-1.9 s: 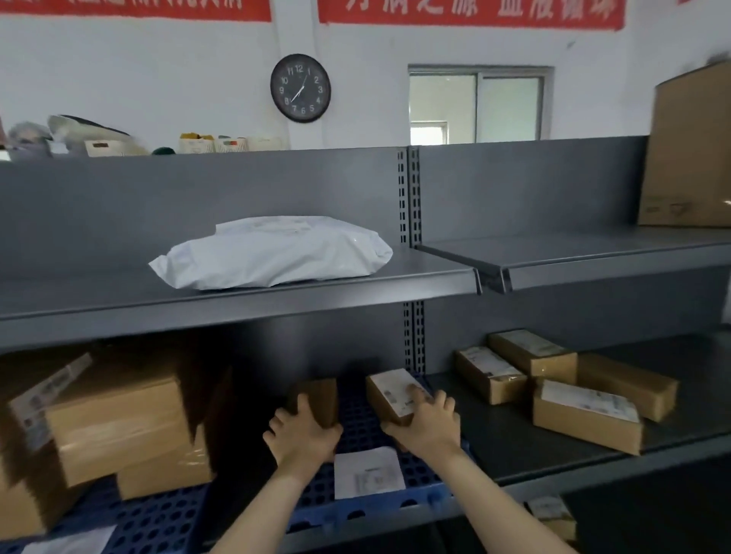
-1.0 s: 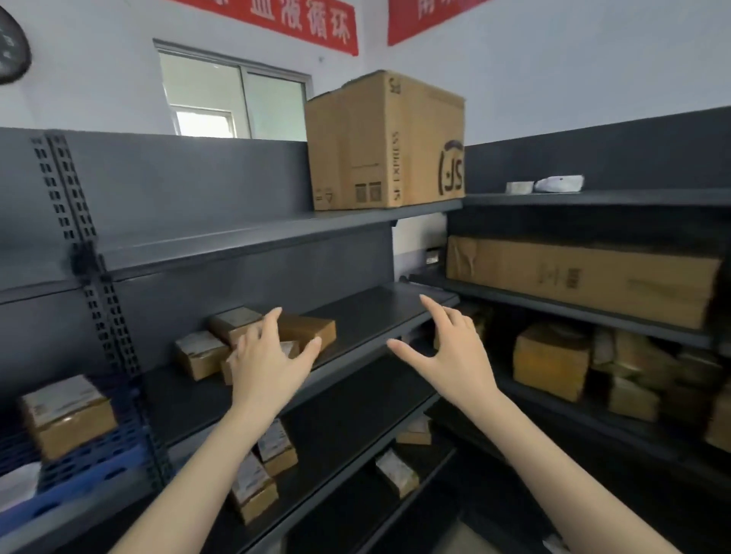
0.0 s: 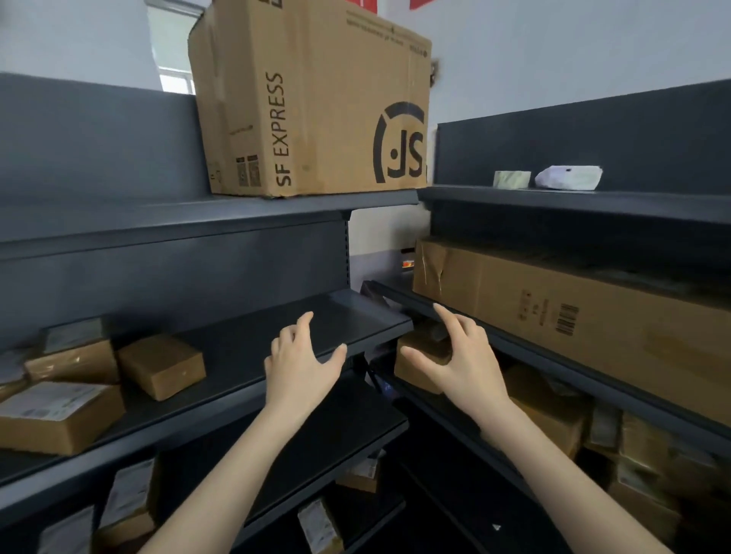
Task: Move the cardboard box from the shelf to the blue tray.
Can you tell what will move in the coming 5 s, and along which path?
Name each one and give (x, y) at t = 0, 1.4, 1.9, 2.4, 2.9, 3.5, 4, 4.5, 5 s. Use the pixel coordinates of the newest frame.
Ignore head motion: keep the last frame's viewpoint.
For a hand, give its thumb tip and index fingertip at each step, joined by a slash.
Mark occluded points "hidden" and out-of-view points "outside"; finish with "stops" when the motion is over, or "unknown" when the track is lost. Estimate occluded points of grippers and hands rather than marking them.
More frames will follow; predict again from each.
small labeled cardboard box: (320, 529) (320, 529) (324, 527) (309, 518) (314, 512) (349, 513) (389, 481) (322, 513) hidden
small labeled cardboard box: (360, 473) (360, 473) (356, 477) (351, 466) (355, 466) (382, 488) (436, 455) (453, 436) outside
left hand: (342, 341)/(307, 308) (354, 511)/(324, 500) (343, 523)/(316, 517) (333, 532)/(308, 517) (337, 522)/(312, 507) (375, 520)/(345, 505) (426, 489)/(383, 470) outside/(294, 491) unknown
right hand: (406, 343)/(436, 297) (387, 498)/(391, 465) (358, 506)/(365, 477) (359, 486)/(358, 457) (360, 486)/(365, 457) (388, 501)/(395, 471) (451, 468)/(456, 434) (495, 497)/(491, 404) outside

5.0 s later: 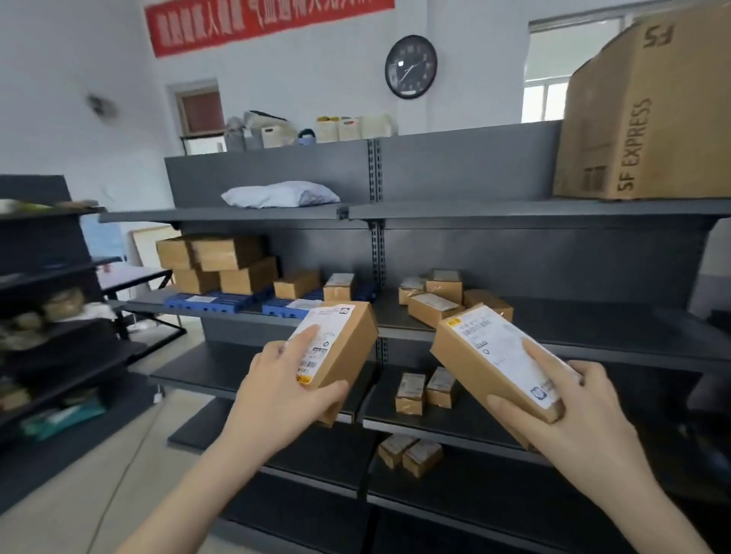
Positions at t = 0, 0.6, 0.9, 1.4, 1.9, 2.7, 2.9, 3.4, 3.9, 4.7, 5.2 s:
small labeled cardboard box: (335, 348) (287, 284) (287, 265) (297, 267) (287, 271) (296, 274) stops
small labeled cardboard box: (500, 366) (367, 280) (344, 266) (339, 272) stops
small labeled cardboard box: (410, 393) (410, 393) (410, 393) (410, 393) (410, 393) (410, 393) (410, 393) (410, 393) (411, 384) (403, 380) (403, 378)
left hand: (347, 379)/(313, 315) (296, 291)/(275, 266) (295, 268)/(281, 251) (302, 270)/(291, 256) (317, 259)/(304, 245) (381, 319)/(364, 296) (390, 346)/(374, 322) (400, 390)/(388, 370) (429, 394)/(414, 378) (411, 395)/(406, 371) (411, 389)/(404, 370)
right hand: (492, 399)/(530, 332) (355, 285)/(380, 259) (332, 269)/(352, 250) (322, 273)/(343, 261) (324, 264)/(353, 253) (416, 326)/(454, 306) (431, 348)/(469, 329) (438, 389)/(467, 374) (436, 389)/(449, 375) (424, 389)/(437, 371) (433, 392)/(448, 373)

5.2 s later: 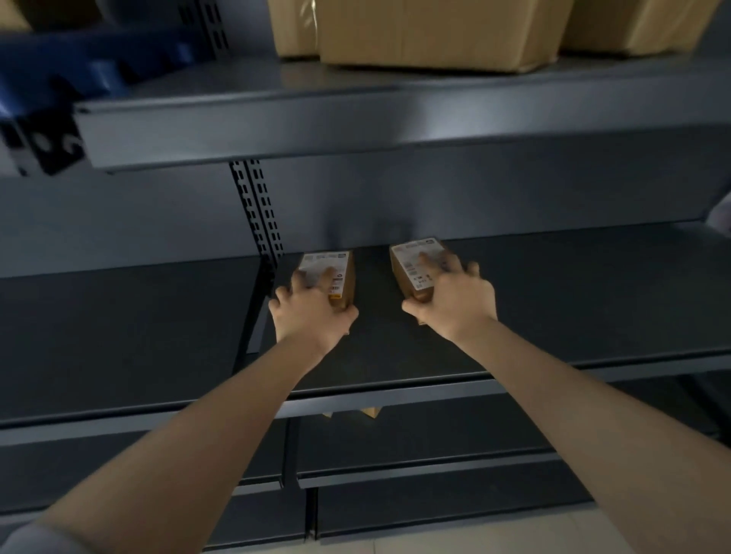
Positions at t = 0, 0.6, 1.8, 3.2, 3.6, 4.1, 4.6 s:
small labeled cardboard box: (327, 279) (477, 318) hidden outside hidden outside outside
small labeled cardboard box: (419, 270) outside hidden outside outside stops
left hand: (352, 303)/(327, 262) (597, 419)/(493, 294) unknown
right hand: (404, 298)/(426, 249) outside unknown

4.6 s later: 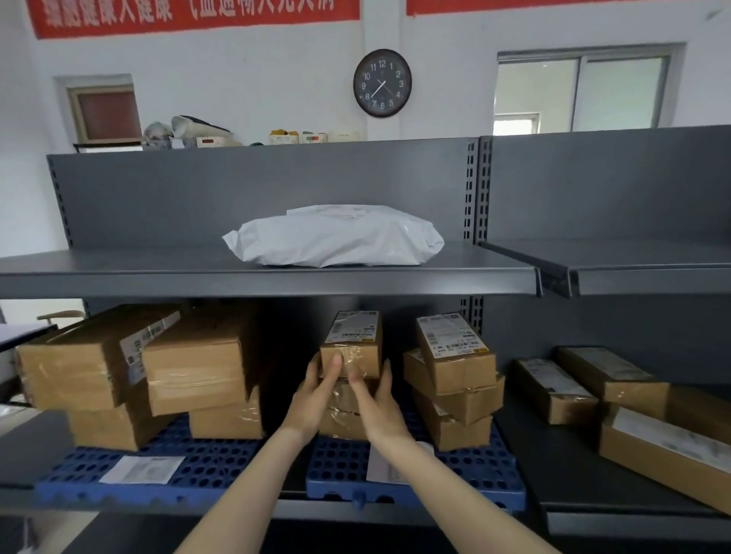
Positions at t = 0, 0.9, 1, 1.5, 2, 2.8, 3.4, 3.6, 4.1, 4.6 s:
left hand: (340, 357)/(326, 345) (356, 366)/(335, 339) (358, 368)/(335, 339) (354, 371)/(323, 344) (372, 405)/(355, 372) (476, 400)/(431, 341) (475, 392)/(443, 335) (481, 404)/(428, 346) (465, 396)/(435, 346) (460, 397)/(430, 349)
right hand: (351, 365)/(385, 352) (353, 402)/(378, 345) (355, 404)/(380, 348) (364, 400)/(390, 344) (391, 423)/(396, 375) (501, 391)/(512, 348) (492, 374)/(491, 346) (487, 393)/(485, 358) (482, 411)/(488, 357) (470, 420)/(488, 359)

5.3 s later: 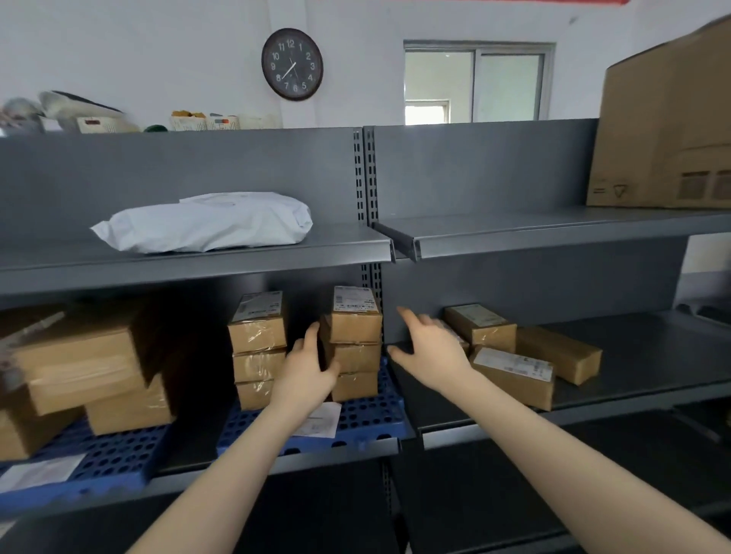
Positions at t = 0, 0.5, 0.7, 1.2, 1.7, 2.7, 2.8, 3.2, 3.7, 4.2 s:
left hand: (339, 353)/(316, 315) (251, 384)/(231, 331) (119, 454)/(86, 389) outside outside outside outside outside outside (54, 395)/(48, 357)
right hand: (388, 345)/(399, 303) (312, 356)/(331, 297) (228, 400)/(249, 330) outside outside/(6, 387) outside/(31, 361) outside/(22, 363) outside (9, 401)/(43, 341) (114, 382)/(156, 341)

